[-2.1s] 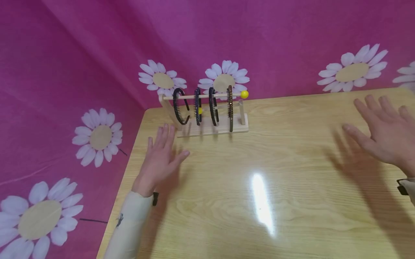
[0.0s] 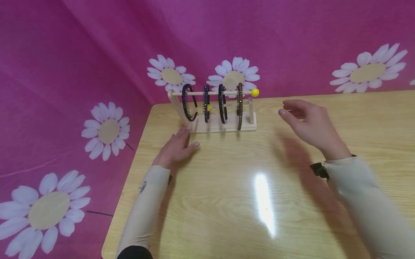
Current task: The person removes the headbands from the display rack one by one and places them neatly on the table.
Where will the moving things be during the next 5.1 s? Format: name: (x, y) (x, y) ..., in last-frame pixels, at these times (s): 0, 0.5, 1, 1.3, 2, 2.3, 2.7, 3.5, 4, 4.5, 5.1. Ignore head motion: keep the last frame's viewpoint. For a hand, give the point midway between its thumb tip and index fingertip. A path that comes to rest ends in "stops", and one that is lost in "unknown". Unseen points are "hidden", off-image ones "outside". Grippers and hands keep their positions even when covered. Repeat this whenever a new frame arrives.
brown toothed headband: (240, 105) (240, 105) (240, 105) (240, 105) (240, 105) (238, 104) (240, 98) (244, 81) (248, 72) (250, 76) (239, 102)
right hand: (279, 108) (259, 109) (246, 106) (241, 105) (241, 105) (242, 103) (245, 97) (252, 83) (262, 75) (272, 75) (265, 96)

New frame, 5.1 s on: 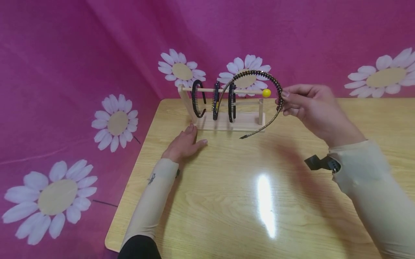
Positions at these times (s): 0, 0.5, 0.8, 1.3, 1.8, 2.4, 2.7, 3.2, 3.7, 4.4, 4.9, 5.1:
brown toothed headband: (251, 101) (238, 128) (234, 144) (229, 150) stops
right hand: (279, 96) (263, 119) (256, 132) (247, 139) (245, 139) (245, 138) (245, 138) (246, 137) (247, 135) (232, 115) (231, 109) (233, 108)

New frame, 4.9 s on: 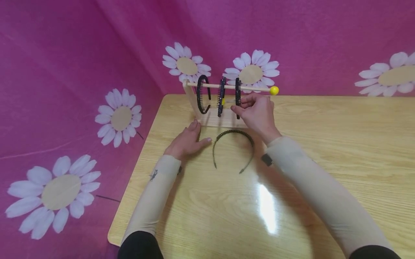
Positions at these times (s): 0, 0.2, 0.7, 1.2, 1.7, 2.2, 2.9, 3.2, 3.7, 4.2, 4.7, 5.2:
black toothed headband: (238, 98) (238, 98) (242, 89) (243, 80) (248, 70) (262, 63) (273, 97) (280, 119) (282, 137) (280, 144) (279, 147) (279, 148)
right hand: (237, 106) (239, 106) (245, 97) (248, 89) (256, 82) (275, 76) (295, 101) (300, 118) (300, 134) (296, 141) (295, 143) (294, 145)

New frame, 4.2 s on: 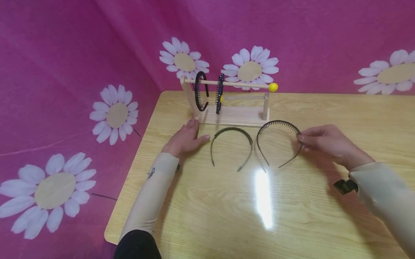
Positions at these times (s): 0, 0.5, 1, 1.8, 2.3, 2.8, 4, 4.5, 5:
right hand: (295, 139) (293, 142) (293, 143) (292, 145) (292, 145) (295, 144) (251, 108) (238, 105) (225, 103)

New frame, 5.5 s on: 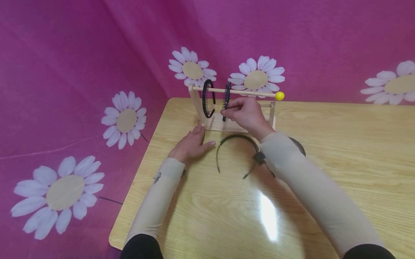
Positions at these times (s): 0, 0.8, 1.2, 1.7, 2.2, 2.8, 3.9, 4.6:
black rhinestone headband: (227, 101) (227, 97) (228, 88) (234, 75) (239, 67) (263, 70) (317, 105) (333, 133)
right hand: (225, 111) (231, 106) (233, 99) (241, 87) (248, 83) (279, 83) (338, 110) (354, 131)

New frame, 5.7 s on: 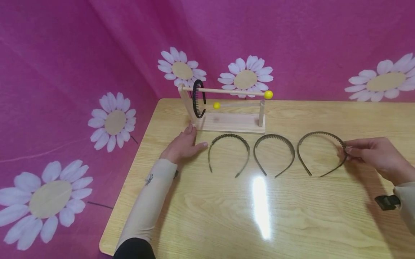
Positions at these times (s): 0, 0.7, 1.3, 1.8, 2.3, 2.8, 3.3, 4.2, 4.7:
right hand: (338, 146) (340, 150) (342, 149) (328, 135) (294, 127) (266, 120) (245, 116) (207, 111) (197, 108)

